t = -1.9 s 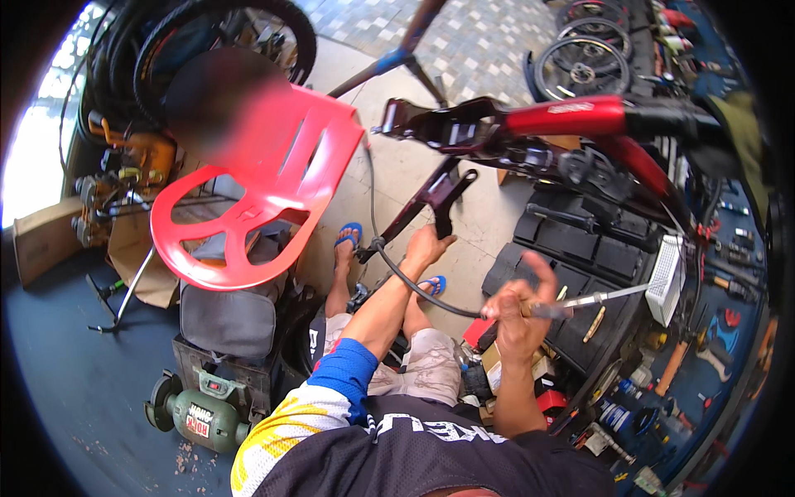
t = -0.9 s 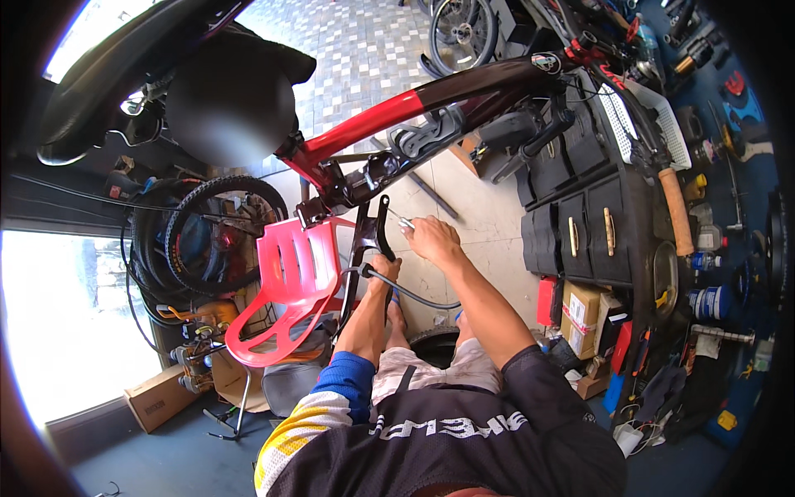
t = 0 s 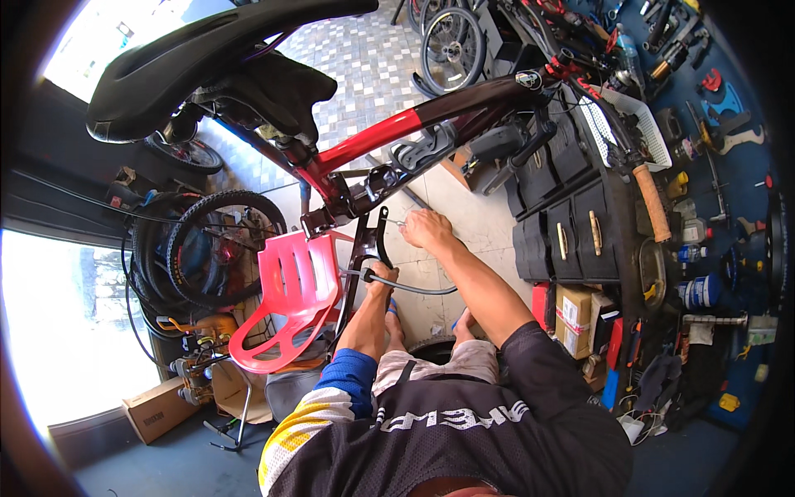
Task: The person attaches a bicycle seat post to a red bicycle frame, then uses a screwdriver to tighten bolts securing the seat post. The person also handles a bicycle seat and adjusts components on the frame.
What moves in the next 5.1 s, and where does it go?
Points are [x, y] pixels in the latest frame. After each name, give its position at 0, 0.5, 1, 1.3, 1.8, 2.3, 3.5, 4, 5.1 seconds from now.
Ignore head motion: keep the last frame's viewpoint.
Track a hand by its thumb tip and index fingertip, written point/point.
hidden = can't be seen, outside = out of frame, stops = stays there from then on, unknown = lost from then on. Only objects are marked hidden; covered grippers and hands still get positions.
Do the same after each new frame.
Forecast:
metal air blow gun with black hose: [405, 225] [383, 227] [381, 223] [383, 232] [382, 221] [383, 225] [398, 229] stops
right hand: [400, 226]/[413, 228] [381, 234]/[390, 235] [386, 228]/[388, 230] [388, 238]/[391, 241] [385, 224]/[389, 228] [379, 230]/[389, 233] [397, 235]/[407, 238] [392, 240]/[402, 241] [396, 235]/[407, 236]

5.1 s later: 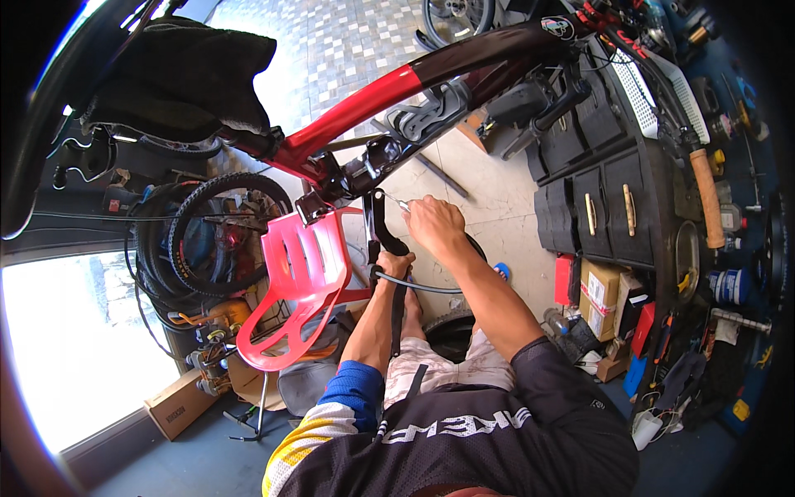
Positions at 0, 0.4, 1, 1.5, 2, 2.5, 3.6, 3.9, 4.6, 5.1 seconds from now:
metal air blow gun with black hose: [405, 206] [401, 205] [402, 212] [398, 206] [419, 200] [395, 207] [389, 209] [396, 207] [468, 226] [461, 232]
right hand: [406, 215]/[419, 215] [405, 213]/[415, 215] [402, 222]/[415, 222] [405, 213]/[412, 217] [417, 208]/[426, 209] [392, 216]/[403, 222] [393, 216]/[394, 222] [400, 216]/[401, 222] [458, 240]/[464, 223] [450, 246]/[464, 245]

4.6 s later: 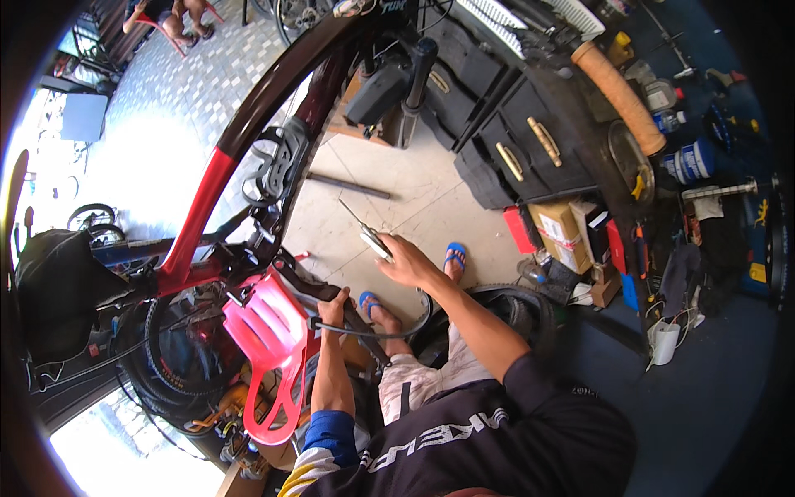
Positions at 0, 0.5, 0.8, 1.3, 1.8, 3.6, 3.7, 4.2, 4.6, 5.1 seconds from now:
metal air blow gun with black hose: [375, 242] [377, 247] [384, 287] [394, 272] [386, 273] [327, 249] [396, 215] [623, 206] [619, 254] [606, 247]
black bicycle rear swingarm: [320, 291] [322, 277] [324, 265] [325, 255] [328, 261] [313, 293] [312, 284] [318, 282] [319, 291] [326, 281]
left hand: [345, 288]/[345, 297] [352, 269]/[356, 280] [354, 257]/[352, 262] [336, 255]/[341, 272] [315, 274]/[336, 270] [317, 275]/[326, 285] [315, 275]/[325, 286] [313, 275]/[322, 282] [304, 277]/[318, 281] [312, 272]/[325, 278]
right hand: [372, 261]/[370, 241] [374, 265]/[387, 257] [376, 297]/[382, 294] [383, 286]/[391, 272] [378, 288]/[389, 284] [334, 250]/[341, 241] [400, 226]/[406, 215] [604, 203]/[600, 196] [609, 242]/[599, 244] [643, 215]/[643, 192]

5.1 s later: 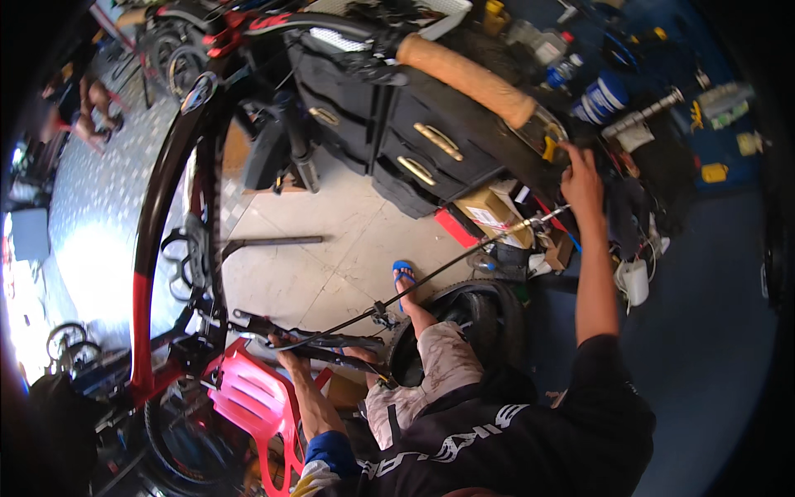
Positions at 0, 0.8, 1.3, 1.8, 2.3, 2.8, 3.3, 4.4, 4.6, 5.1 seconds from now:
black bicycle rear swingarm: [286, 338] [275, 349] [281, 342] [283, 340] [282, 341] [280, 348] [277, 353] [275, 348] stops
yellow-handled brush: [549, 148] [545, 141] [572, 131] [596, 134] [586, 125] [404, 210] [249, 303] [257, 276] [255, 277] [251, 280]
left hand: [270, 334]/[284, 335] [271, 339]/[287, 349] [270, 339]/[286, 349] [270, 338]/[286, 348] [273, 337]/[288, 345] [276, 342]/[291, 352] [272, 346]/[288, 359] [277, 341]/[284, 354] stops
right hand: [569, 175]/[563, 152] [558, 145]/[546, 132] [568, 128]/[569, 127] [580, 123]/[584, 129] [567, 117]/[573, 120] [398, 206]/[392, 199] [239, 315]/[242, 308] [246, 289]/[248, 284] [231, 286]/[230, 281] [231, 300]/[223, 292]

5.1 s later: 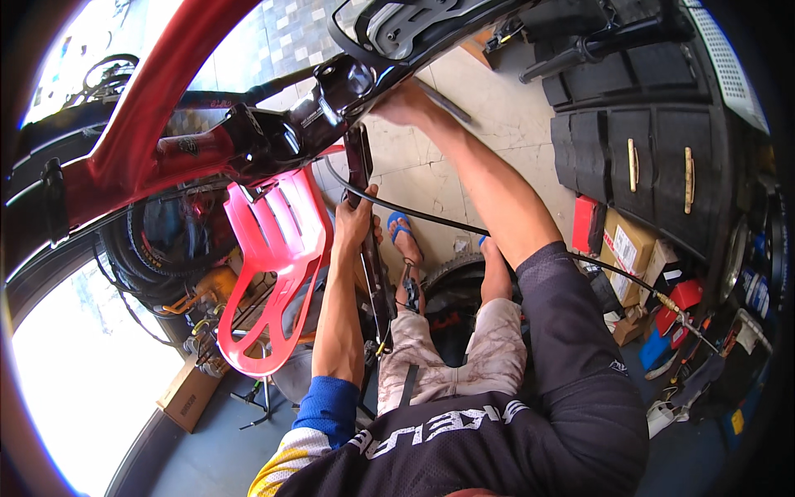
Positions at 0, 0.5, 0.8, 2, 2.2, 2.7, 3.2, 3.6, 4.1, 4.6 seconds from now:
black bicycle rear swingarm: [363, 193] [365, 191] [359, 191] [348, 210] [348, 212] [349, 205] [346, 195] stops
yellow-handled brush: [404, 103] [395, 102] [467, 118] [742, 290] [738, 293] [745, 292] [730, 276] [712, 259] [397, 90] [385, 95]
left hand: [377, 187]/[372, 204] [379, 188]/[375, 197] [374, 189]/[370, 202] [358, 186]/[353, 206] [358, 186]/[352, 208] [359, 189]/[354, 205] [361, 190]/[363, 195] [364, 194]/[359, 213] stops
right hand: [361, 106]/[358, 90] [370, 110]/[372, 99] [455, 116]/[452, 110] [742, 274]/[738, 283] [743, 282]/[735, 285] [749, 282]/[740, 290] [751, 290]/[755, 294] [706, 267]/[711, 262] [373, 109]/[374, 104] [363, 114]/[367, 101]

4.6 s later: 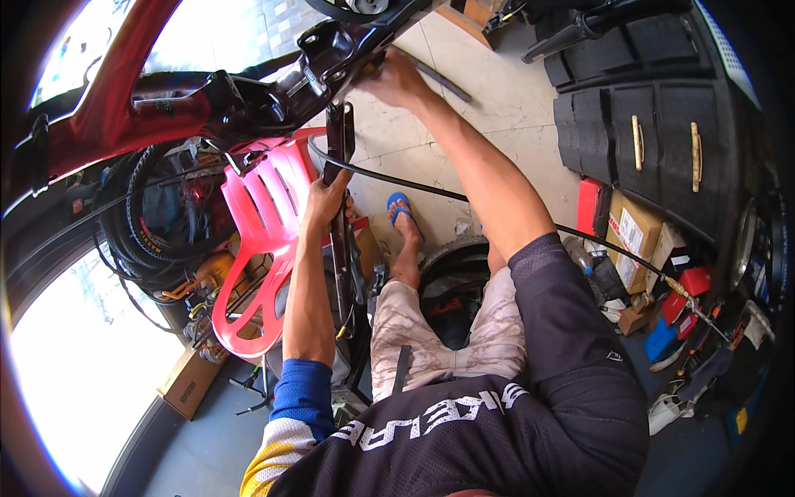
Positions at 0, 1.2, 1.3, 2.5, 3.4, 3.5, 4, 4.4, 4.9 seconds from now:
yellow-handled brush: [370, 68] [388, 83] [391, 86] [392, 114] [357, 125] [364, 121] [575, 142] [747, 281] hidden
right hand: [348, 87]/[353, 75] [373, 89]/[378, 85] [377, 92]/[384, 89] [379, 120]/[384, 114] [353, 117]/[364, 114] [353, 119]/[364, 116] [565, 140]/[575, 126] [745, 286]/[755, 276] [652, 285]/[647, 275]

